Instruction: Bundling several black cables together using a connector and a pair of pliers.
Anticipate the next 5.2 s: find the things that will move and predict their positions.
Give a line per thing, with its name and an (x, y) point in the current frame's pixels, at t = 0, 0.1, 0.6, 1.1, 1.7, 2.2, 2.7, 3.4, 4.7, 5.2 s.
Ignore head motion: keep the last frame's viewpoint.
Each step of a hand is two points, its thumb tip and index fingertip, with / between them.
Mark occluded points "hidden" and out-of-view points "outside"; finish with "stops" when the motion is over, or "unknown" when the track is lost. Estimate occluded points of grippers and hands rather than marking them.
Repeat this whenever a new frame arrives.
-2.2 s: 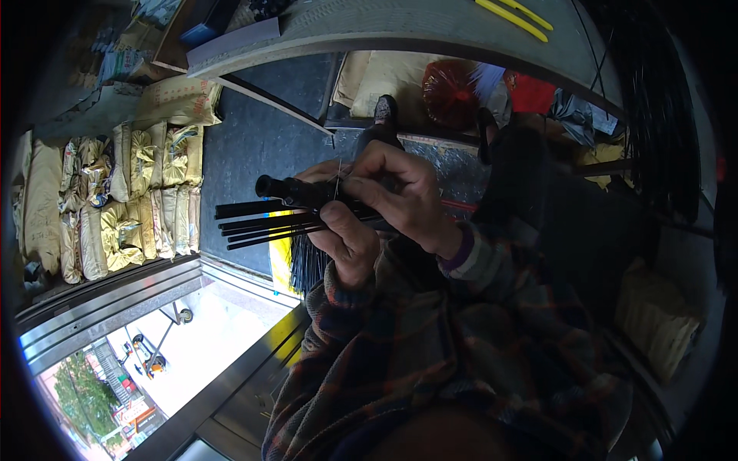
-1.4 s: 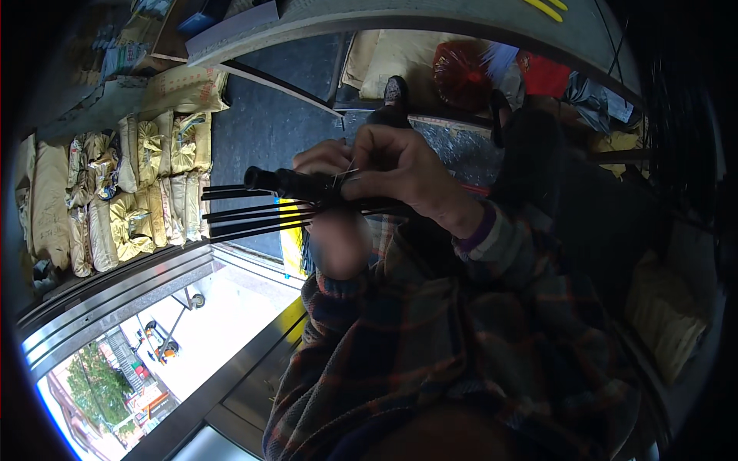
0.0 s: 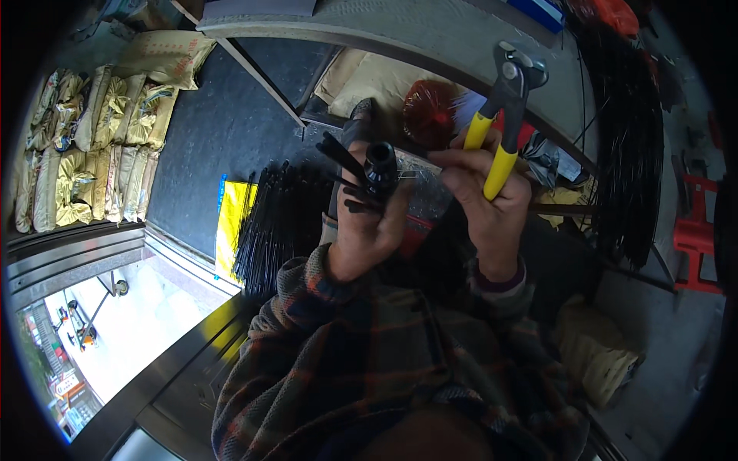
bundle of black rods with connector: (376, 184) (382, 186) (391, 171) (407, 185) (385, 173) (383, 183) (403, 245) (411, 243) (349, 122) (333, 125)
yellow-handled pliers: (502, 115) (498, 122) (480, 169) (502, 157) (478, 181) (465, 190) (487, 260) (483, 261) (411, 113) (388, 114)
left hand: (406, 183)/(398, 162) (410, 183)/(403, 162) (414, 188)/(411, 163) (422, 201)/(426, 166) (406, 184)/(407, 162) (403, 191)/(399, 175) (424, 277)/(452, 228) (429, 289)/(454, 225) (378, 125)/(331, 61) (312, 118)/(323, 92)
right hand: (445, 172)/(443, 153) (432, 178)/(439, 159) (501, 166)/(499, 141) (527, 142)/(523, 113) (495, 174)/(495, 171) (477, 190)/(478, 183) (510, 308)/(481, 268) (505, 278)/(496, 238) (374, 164)/(376, 150) (361, 156)/(360, 136)

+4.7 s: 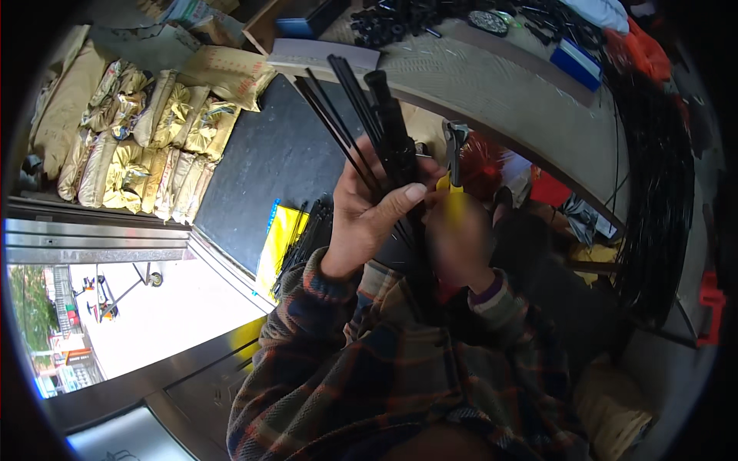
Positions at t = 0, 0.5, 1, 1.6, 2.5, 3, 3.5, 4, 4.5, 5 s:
bundle of black rods with connector: (400, 179) (387, 180) (379, 179) (358, 179) (388, 163) (379, 187) (387, 203) (383, 226) (374, 240) (387, 239)
yellow-handled pliers: (453, 175) (436, 176) (478, 169) (418, 136) (454, 121) (451, 154) (436, 170) (423, 175) (412, 184) (462, 225)
left hand: (424, 188)/(389, 123) (370, 174)/(380, 150) (375, 182)/(361, 145) (344, 184)/(335, 151) (387, 178)/(377, 145) (373, 200)/(367, 172) (380, 225)/(369, 195) (358, 228)/(370, 199) (351, 246)/(389, 192) (360, 251)/(382, 194)
right hand: (419, 216)/(422, 203) (408, 209)/(409, 191) (428, 194)/(428, 177) (376, 173)/(385, 157) (410, 158)/(414, 139) (396, 191)/(404, 167) (403, 209)/(406, 179) (402, 223)/(393, 190) (390, 228)/(380, 199) (405, 255)/(416, 241)

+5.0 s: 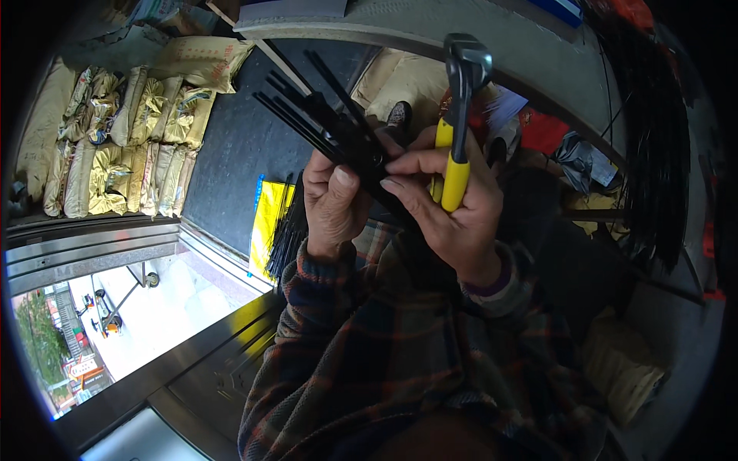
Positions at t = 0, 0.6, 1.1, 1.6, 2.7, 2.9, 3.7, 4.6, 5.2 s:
bundle of black rods with connector: (369, 165) (371, 197) (371, 225) (364, 240) (351, 238) (351, 252) (371, 272) (350, 285) (355, 288)
yellow-handled pliers: (454, 141) (463, 173) (458, 187) (454, 226) (445, 257) (451, 262) (467, 282) (441, 290) (443, 299)
left hand: (339, 178)/(360, 121) (340, 223)/(378, 164) (357, 256)/(392, 203) (357, 263)/(383, 208) (347, 264)/(377, 214) (342, 282)/(372, 228) (371, 304)/(384, 240) (346, 324)/(362, 255) (349, 331)/(375, 255)
right hand: (392, 182)/(403, 163) (387, 216)/(401, 196) (392, 245)/(402, 226) (388, 263)/(395, 244) (452, 258)/(443, 230) (455, 263)/(446, 236) (477, 284)/(479, 264) (443, 295)/(441, 279) (450, 305)/(450, 282)

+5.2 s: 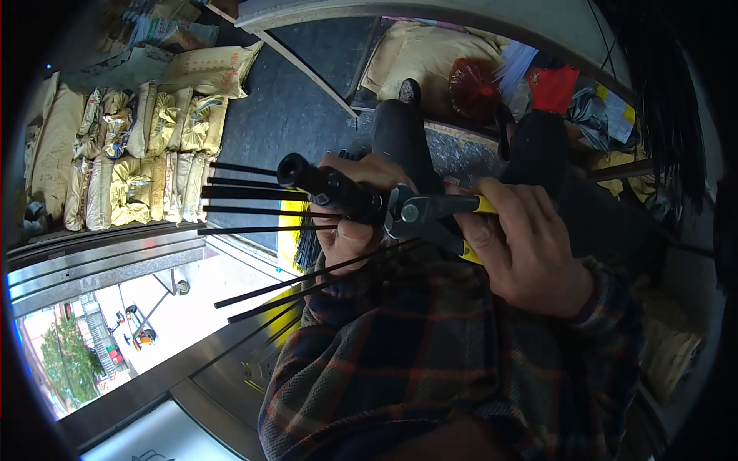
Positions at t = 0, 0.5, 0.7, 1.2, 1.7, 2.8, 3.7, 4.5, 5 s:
bundle of black rods with connector: (360, 205) (341, 190) (331, 181) (327, 174) (359, 189) (369, 132) (348, 69) (366, 83) (385, 97)
yellow-handled pliers: (464, 225) (443, 208) (428, 202) (427, 184) (457, 204) (432, 117) (475, 101) (461, 145) (455, 142)
left hand: (354, 247)/(380, 176) (316, 218)/(356, 165) (292, 211)/(353, 156) (317, 191)/(354, 149) (353, 213)/(362, 166) (329, 90)/(364, 90) (305, 62)/(384, 52) (360, 78)/(403, 76) (358, 79)/(426, 92)
right hand: (474, 233)/(468, 202) (457, 217)/(439, 194) (442, 201)/(431, 185) (444, 183)/(427, 164) (468, 212)/(446, 190) (405, 152)/(407, 130) (460, 127)/(433, 95) (496, 186)/(434, 181) (493, 172)/(427, 178)

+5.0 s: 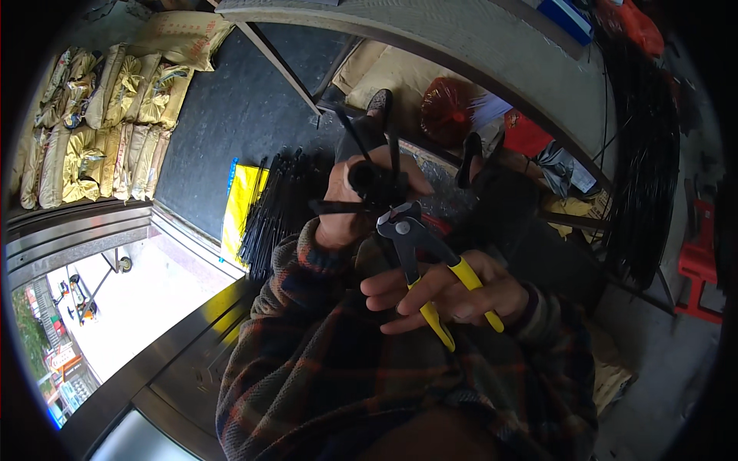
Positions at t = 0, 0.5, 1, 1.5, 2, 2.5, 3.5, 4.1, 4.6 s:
bundle of black rods with connector: (375, 190) (385, 194) (380, 199) (377, 202) (367, 193) (361, 190) (394, 177) (368, 144) (374, 146)
yellow-handled pliers: (436, 273) (437, 273) (428, 275) (421, 282) (412, 276) (408, 271) (476, 234) (443, 141) (458, 172)
left hand: (353, 175)/(417, 180) (338, 174)/(417, 184) (331, 180)/(415, 185) (321, 188)/(413, 189) (325, 186)/(411, 185) (365, 193)/(403, 182) (376, 178)/(413, 154) (371, 164)/(349, 114) (367, 159)/(348, 117)
right hand: (460, 313)/(403, 304) (468, 311)/(404, 304) (463, 314)/(404, 312) (452, 330)/(414, 330) (445, 323)/(380, 306) (437, 308)/(388, 296) (467, 231)/(463, 201) (395, 160)/(410, 143) (415, 174)/(423, 152)

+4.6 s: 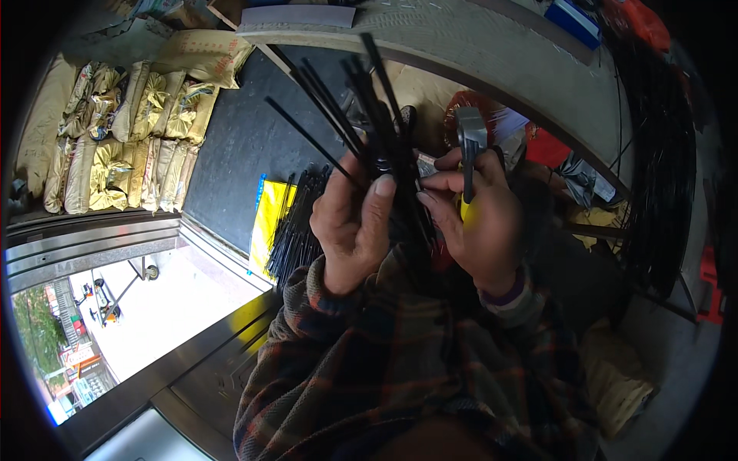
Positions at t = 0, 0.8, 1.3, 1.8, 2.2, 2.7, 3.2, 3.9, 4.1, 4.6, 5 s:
bundle of black rods with connector: (390, 167) (410, 173) (418, 188) (448, 208) (461, 214) (450, 202) (416, 193) (377, 188) (355, 195) (360, 195) (368, 199)
yellow-handled pliers: (469, 190) (460, 179) (474, 193) (500, 201) (513, 212) (513, 203) (475, 179) (484, 182) (503, 220) (493, 217) (458, 148)
left hand: (384, 179)/(365, 140) (403, 195)/(387, 156) (397, 203)/(399, 177) (417, 228)/(426, 196) (426, 241)/(437, 201) (423, 225)/(421, 194) (374, 212)/(367, 156) (327, 206)/(362, 145) (299, 201)/(357, 166) (306, 198)/(373, 155) (309, 201)/(368, 167)
right hand: (429, 192)/(435, 172) (422, 187)/(429, 149) (425, 200)/(440, 161) (447, 222)/(457, 162) (476, 207)/(477, 171) (457, 203)/(466, 176) (432, 182)/(435, 163) (424, 190)/(445, 155) (467, 244)/(471, 209) (444, 267)/(440, 254) (400, 188)/(412, 175)

